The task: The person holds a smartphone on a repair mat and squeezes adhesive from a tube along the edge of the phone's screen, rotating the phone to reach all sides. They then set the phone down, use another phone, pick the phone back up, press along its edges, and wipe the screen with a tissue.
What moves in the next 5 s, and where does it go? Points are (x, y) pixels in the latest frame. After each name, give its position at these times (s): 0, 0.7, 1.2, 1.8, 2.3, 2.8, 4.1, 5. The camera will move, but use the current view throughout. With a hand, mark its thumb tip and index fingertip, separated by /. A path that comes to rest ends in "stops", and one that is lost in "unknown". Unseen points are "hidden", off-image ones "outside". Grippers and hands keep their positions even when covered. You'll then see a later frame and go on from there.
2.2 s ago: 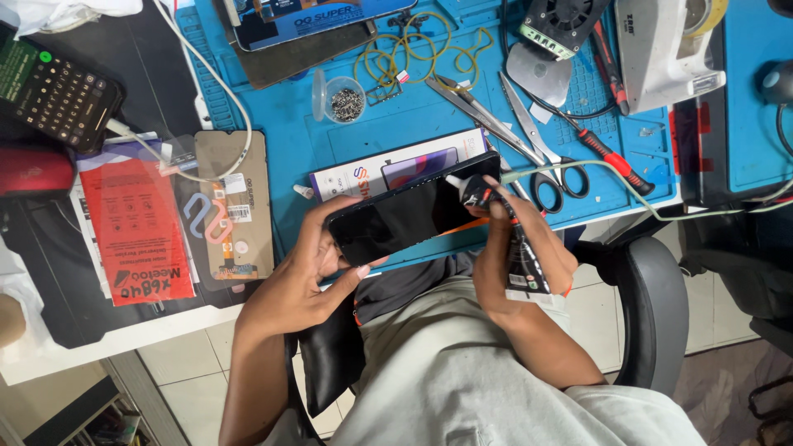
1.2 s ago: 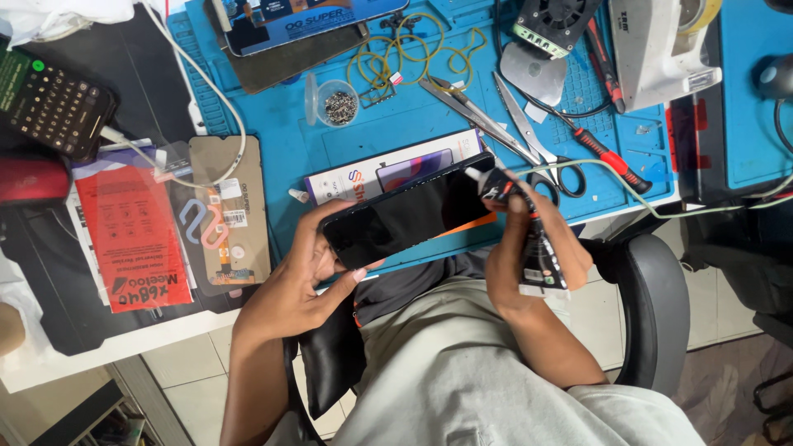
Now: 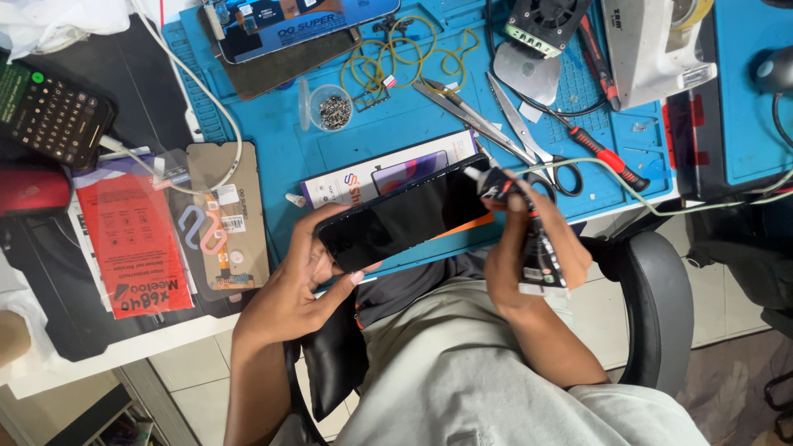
black adhesive tube: (530, 230) (543, 228) (539, 228) (542, 228) (551, 225) (547, 226) (652, 210) (741, 61)
left hand: (355, 276)/(338, 205) (354, 276)/(338, 205) (355, 277)/(339, 205) (355, 278)/(339, 206) (352, 280)/(336, 209) (352, 279)/(335, 208) (337, 275)/(318, 191) (327, 232)/(286, 151)
right hand: (518, 193)/(522, 179) (533, 188)/(539, 174) (530, 188)/(535, 174) (534, 187)/(541, 172) (541, 186)/(548, 171) (538, 187)/(542, 172) (632, 198)/(614, 186) (686, 73)/(656, 95)

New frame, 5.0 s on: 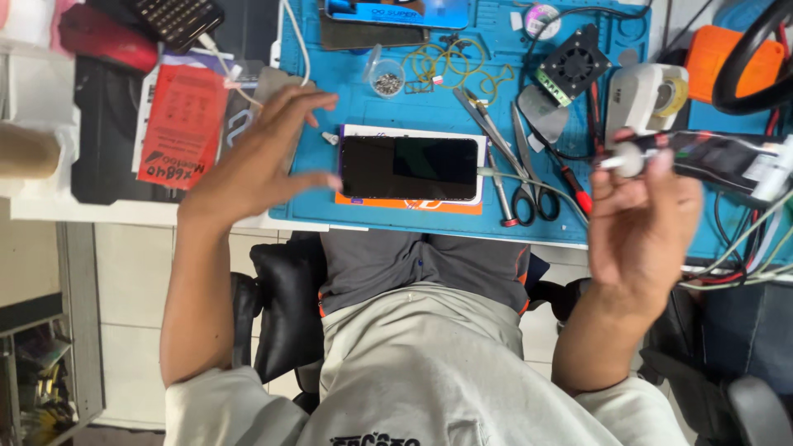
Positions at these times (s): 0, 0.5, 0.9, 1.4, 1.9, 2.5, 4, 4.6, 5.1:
black adhesive tube: (706, 161) (551, 117) (582, 131) (590, 143) (633, 171) (575, 215) outside outside outside
small white tube cap: (330, 138) (365, 128) hidden hidden hidden (460, 180) hidden hidden hidden
smartphone with lit chat screen: (174, 15) (174, 15) (174, 15) (174, 15) (174, 15) (174, 15) outside outside outside
white charging cable: (306, 62) (306, 62) (306, 62) (306, 62) (306, 62) (306, 62) (306, 62) (306, 62) (278, 61)
left hand: (333, 190)/(329, 106) (368, 140)/(359, 121) (465, 189)/(472, 152) (467, 213)/(473, 177) (463, 222)/(471, 181) (433, 196)/(458, 164) outside outside outside
right hand: (665, 158)/(638, 170) (514, 148)/(503, 153) (558, 188)/(531, 136) (561, 209)/(543, 146) (553, 223)/(568, 162) (481, 209)/(520, 185) (587, 11)/outside outside outside

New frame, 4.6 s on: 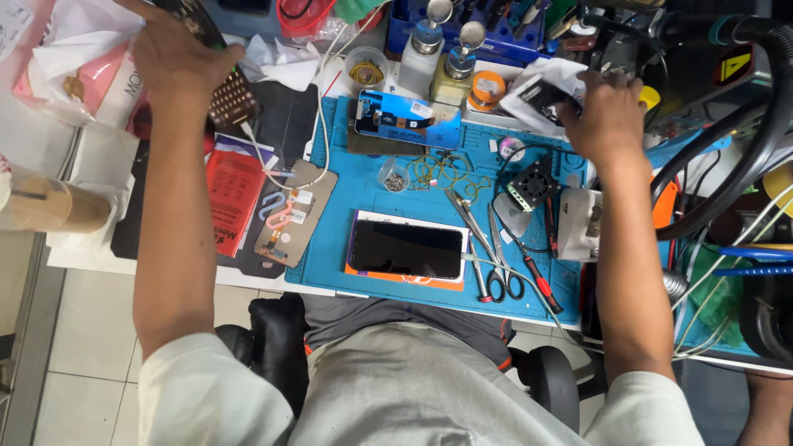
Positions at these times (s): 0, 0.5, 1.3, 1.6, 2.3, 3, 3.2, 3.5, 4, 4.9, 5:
smartphone with lit chat screen: (216, 68) (237, 44) (159, 13) (168, 14) (178, 20) (274, 87) (304, 96) (317, 86) (328, 96) (320, 101) (321, 101)
white charging cable: (326, 149) (298, 152) (255, 137) (262, 143) (276, 136) (212, 118) (181, 109) stops
left hand: (244, 45)/outside (211, 0)/outside outside outside outside (207, 93)/(208, 50) (266, 115)/(245, 57) (317, 147)/(265, 64) (324, 158)/(277, 77) (311, 163)/(268, 81) (310, 163)/(267, 81)
right hand: (557, 108)/(577, 75) (272, 94)/(274, 94) (236, 66)/(236, 85) (254, 66)/(266, 83) (233, 60)/(228, 68) (308, 93)/(296, 73) (346, 95)/(332, 86) (349, 100)/(337, 81) (355, 99)/(352, 54) (343, 104)/(342, 57) (342, 103)/(341, 57)

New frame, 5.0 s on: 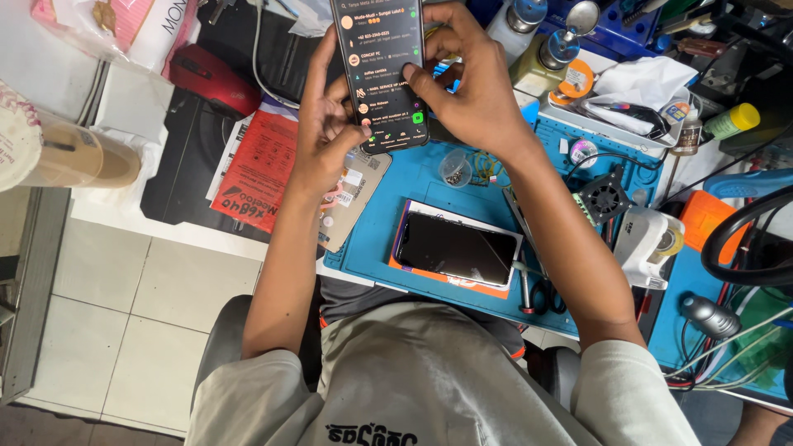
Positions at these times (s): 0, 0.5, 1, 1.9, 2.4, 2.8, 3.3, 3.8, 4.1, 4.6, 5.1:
smartphone with lit chat screen: (383, 64) (374, 65) (370, 65) (368, 65) (367, 67) (364, 67) (363, 68) (364, 68) (360, 66) stops
left hand: (361, 134)/(327, 33) (352, 133)/(317, 29) (352, 134)/(314, 33) (350, 134)/(314, 35) (348, 136)/(314, 33) (347, 137)/(311, 29) (347, 136)/(308, 29) (348, 138)/(311, 31) (346, 137)/(303, 33) (346, 137)/(300, 33) (365, 117)/(302, 33)
right hand: (409, 72)/(419, 18) (401, 99)/(413, 13) (398, 96)/(408, 13) (397, 78)/(406, 21) (400, 64)/(403, 18) (400, 65)/(404, 23) (392, 80)/(400, 21) (392, 66)/(400, 17) (391, 127)/(406, 15) (393, 129)/(401, 12) (395, 105)/(397, 13)

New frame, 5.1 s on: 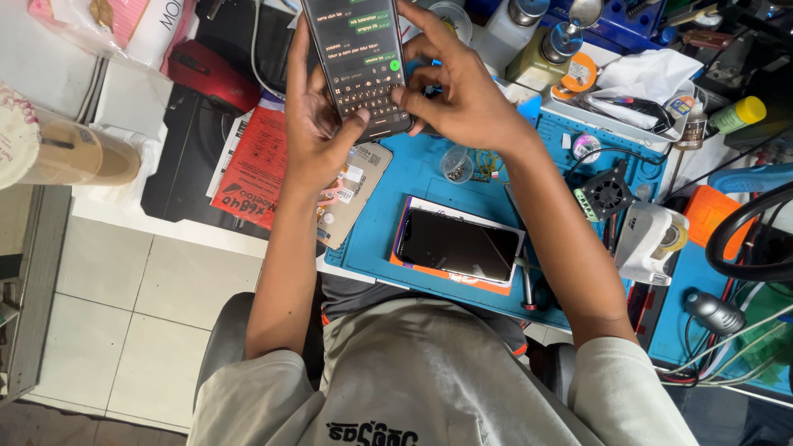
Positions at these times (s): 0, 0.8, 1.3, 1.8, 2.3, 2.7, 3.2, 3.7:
smartphone with lit chat screen: (357, 57) (356, 57) (356, 55) (352, 57) (350, 57) (348, 58) (347, 58) (340, 57)
left hand: (366, 111)/(302, 25) (356, 120)/(299, 24) (352, 111)/(299, 24) (348, 94)/(299, 22) (349, 112)/(296, 25) (346, 101)/(293, 29) (348, 118)/(293, 27) (324, 111)/(285, 17)
right hand: (397, 98)/(398, 3) (393, 68)/outside (400, 63)/(397, 1) (379, 86)/(390, 2) (381, 98)/outside (383, 104)/(387, 3) (385, 86)/(386, 5) (392, 78)/outside

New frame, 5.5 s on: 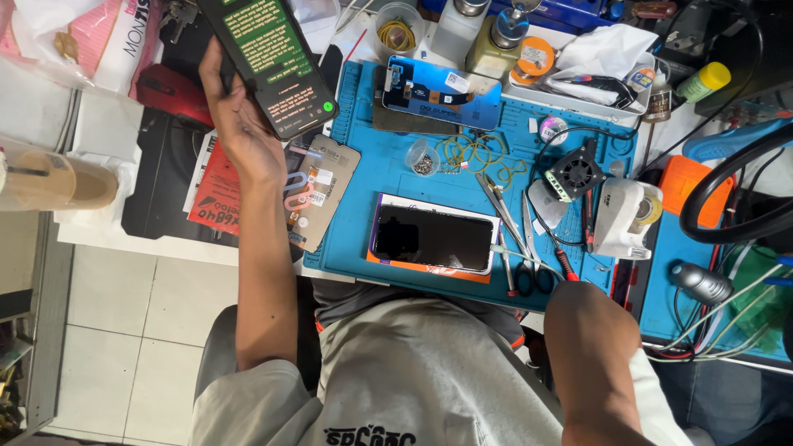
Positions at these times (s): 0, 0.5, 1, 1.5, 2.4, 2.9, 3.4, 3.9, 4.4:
smartphone with lit chat screen: (265, 56) (249, 51) (238, 49) (244, 49) (246, 49) (249, 50) (252, 52) stops
left hand: (235, 92)/(219, 34) (226, 85)/(200, 36) (217, 84)/(192, 35) (225, 83)/(198, 34) (256, 82)/(199, 34) (267, 101)/(201, 32) (253, 91)/(202, 31) (253, 86)/(202, 36) (237, 74)/(217, 37)

